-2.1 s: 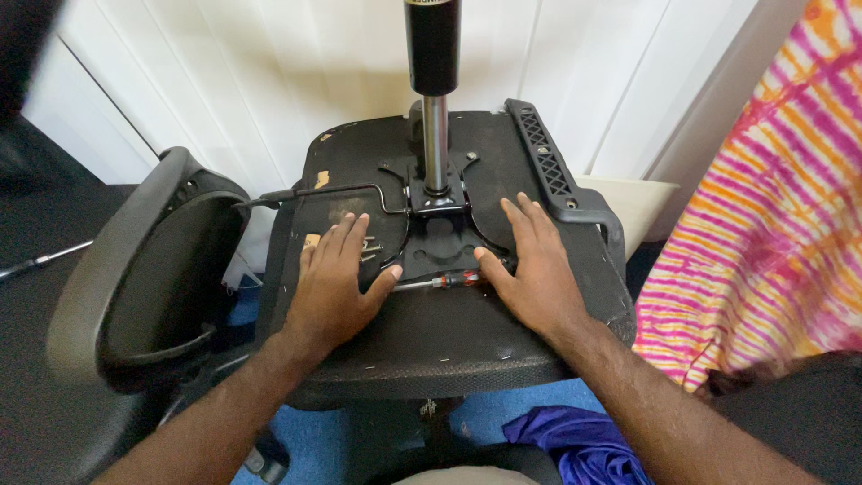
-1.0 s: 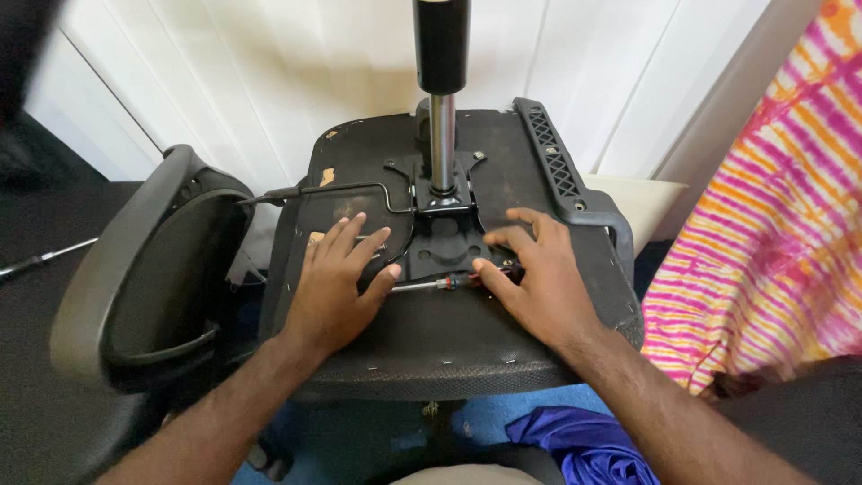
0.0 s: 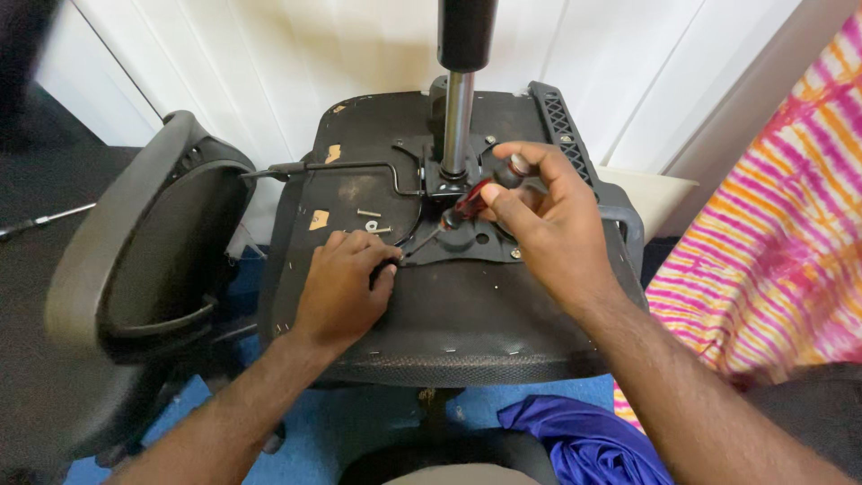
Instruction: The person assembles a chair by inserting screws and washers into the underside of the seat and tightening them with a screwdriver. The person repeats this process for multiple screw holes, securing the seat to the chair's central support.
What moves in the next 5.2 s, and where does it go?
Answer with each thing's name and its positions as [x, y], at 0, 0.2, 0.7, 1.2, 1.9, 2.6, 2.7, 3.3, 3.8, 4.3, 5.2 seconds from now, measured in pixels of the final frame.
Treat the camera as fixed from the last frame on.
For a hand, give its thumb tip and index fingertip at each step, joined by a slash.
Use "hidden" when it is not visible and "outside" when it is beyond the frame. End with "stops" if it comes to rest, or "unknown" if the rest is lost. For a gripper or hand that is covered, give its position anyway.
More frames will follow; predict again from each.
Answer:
red and black handled screwdriver: [471, 201] [451, 188] [425, 190] [388, 190] [382, 188] [377, 195] [379, 196] [383, 185] [383, 185] [383, 188] [396, 184]
left hand: [391, 270]/[397, 257] [393, 269]/[396, 258] [391, 267]/[394, 254] [392, 265]/[393, 254] [391, 212]/[382, 193] [409, 195]/[397, 169] [406, 208]/[397, 181] [387, 198]/[397, 183] [388, 192]/[381, 174] [392, 194]/[378, 167] [402, 189]/[379, 137]
right hand: [489, 193]/[496, 156] [463, 172]/[467, 134] [426, 174]/[428, 130] [374, 165]/[370, 114] [365, 175]/[369, 135] [344, 169]/[357, 140] [351, 162]/[350, 132] [388, 154]/[360, 121] [360, 165]/[367, 128] [374, 169]/[369, 134] [379, 171]/[391, 129]

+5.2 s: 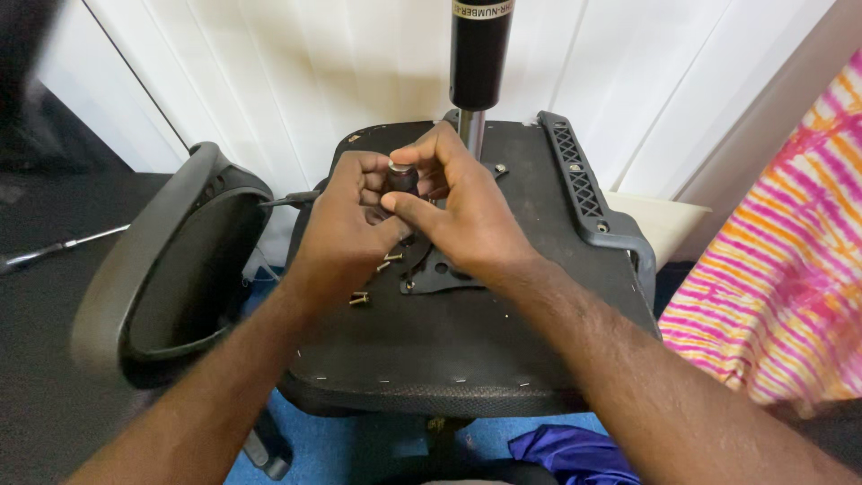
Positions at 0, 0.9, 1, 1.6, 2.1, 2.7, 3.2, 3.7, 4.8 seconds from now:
left hand: [409, 217]/[388, 169] [410, 208]/[398, 175] [401, 206]/[397, 175] [413, 217]/[390, 170] [385, 202]/[379, 172] [407, 211]/[386, 176] [407, 206]/[394, 163] [397, 199]/[376, 157] [389, 202]/[376, 145]
right hand: [388, 202]/[400, 163] [398, 190]/[411, 162] [398, 188]/[401, 157] [390, 190]/[400, 169] [407, 184]/[386, 155] [380, 189]/[389, 165] [401, 180]/[394, 152] [387, 185]/[395, 161] [405, 176]/[396, 161]

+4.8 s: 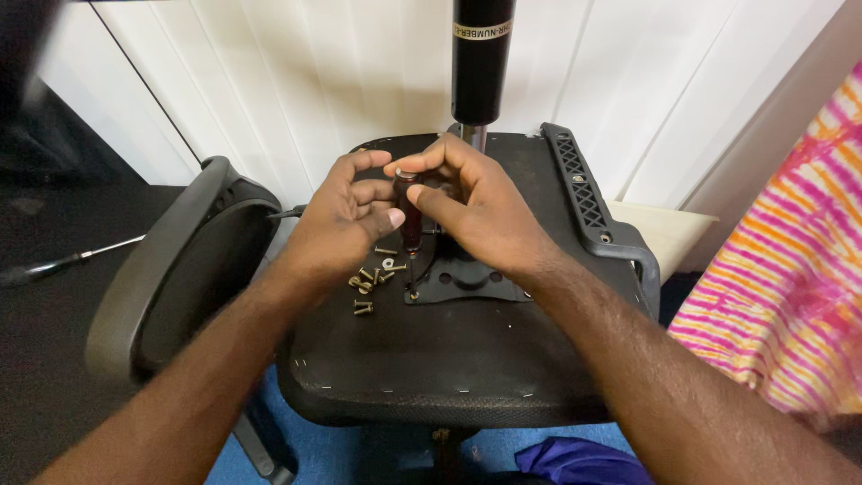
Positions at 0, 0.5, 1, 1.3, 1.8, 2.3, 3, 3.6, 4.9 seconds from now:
left hand: [397, 215]/[385, 160] [424, 222]/[388, 150] [405, 215]/[396, 150] [415, 229]/[391, 154] [420, 215]/[403, 148] [430, 230]/[404, 154] [404, 214]/[394, 149] [437, 233]/[404, 149] [415, 220]/[387, 154]
right hand: [412, 190]/[404, 175] [401, 199]/[413, 182] [415, 193]/[409, 176] [407, 196]/[410, 178] [413, 190]/[408, 169] [416, 198]/[422, 175] [414, 194]/[408, 176] [413, 195]/[425, 177] [391, 206]/[408, 181]

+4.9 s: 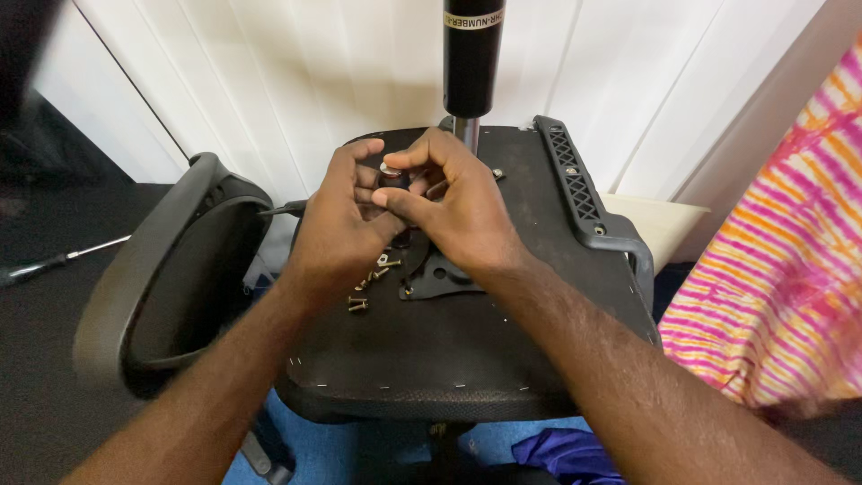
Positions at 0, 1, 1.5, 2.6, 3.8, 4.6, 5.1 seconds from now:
left hand: [405, 214]/[375, 146] [415, 218]/[404, 163] [388, 210]/[390, 157] [398, 219]/[384, 152] [413, 222]/[376, 145] [400, 219]/[371, 149] [386, 209]/[372, 144]
right hand: [380, 199]/[397, 174] [392, 197]/[404, 179] [403, 199]/[392, 174] [404, 195]/[398, 175] [389, 189]/[402, 171] [384, 195]/[390, 178] [388, 187]/[375, 171]

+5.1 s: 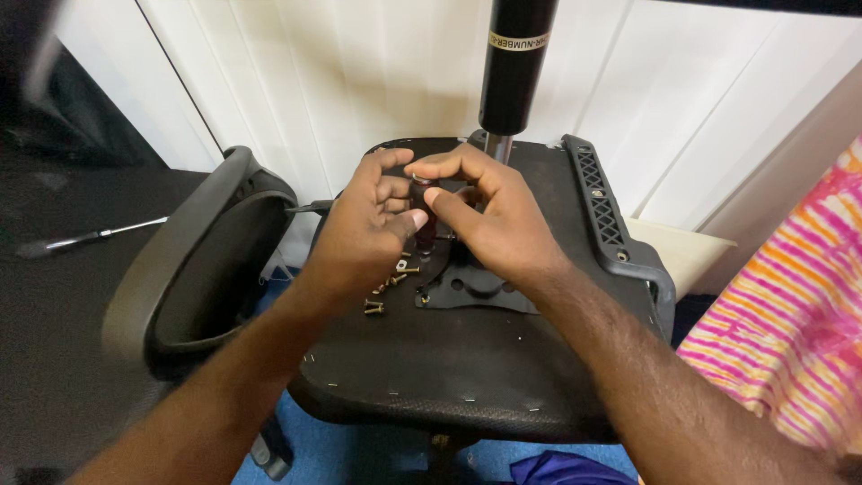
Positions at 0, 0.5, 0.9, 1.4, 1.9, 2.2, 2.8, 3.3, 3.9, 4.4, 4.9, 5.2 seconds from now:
left hand: [422, 216]/[414, 151] [432, 232]/[419, 163] [427, 219]/[409, 156] [439, 224]/[416, 155] [423, 224]/[417, 160] [446, 232]/[412, 155] [427, 221]/[420, 159] [443, 241]/[431, 164] [441, 229]/[421, 162] [432, 219]/[420, 152] [442, 231]/[419, 155] [446, 225]/[425, 153]
right hand: [428, 195]/[417, 178] [417, 203]/[427, 188] [434, 192]/[424, 177] [412, 209]/[426, 190] [437, 199]/[424, 182] [426, 204]/[431, 182] [442, 201]/[424, 181] [422, 217]/[434, 191] [440, 209]/[438, 187] [438, 200]/[445, 183] [431, 203]/[443, 192] [426, 204]/[439, 191]

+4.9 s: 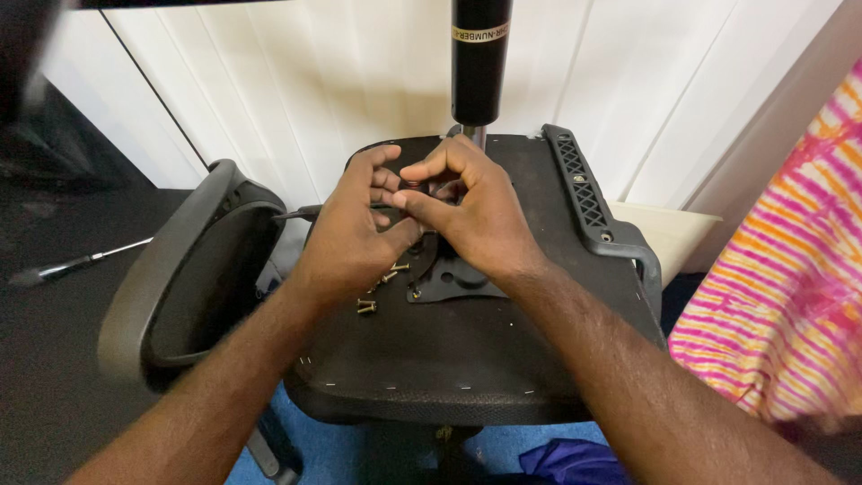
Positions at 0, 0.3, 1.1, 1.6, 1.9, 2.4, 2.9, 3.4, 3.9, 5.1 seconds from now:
left hand: [417, 227]/[388, 154] [419, 221]/[393, 151] [420, 224]/[394, 151] [392, 217]/[395, 160] [409, 229]/[387, 149] [401, 221]/[389, 158] [420, 226]/[398, 153] [403, 217]/[396, 156] [408, 218]/[386, 150] [409, 220]/[391, 150]
right hand: [402, 201]/[413, 189] [396, 202]/[408, 188] [390, 206]/[409, 187] [405, 197]/[397, 179] [389, 202]/[404, 185] [407, 193]/[398, 181] [393, 207]/[415, 191] [405, 202]/[407, 185] [401, 197]/[411, 176] [410, 196]/[414, 185]

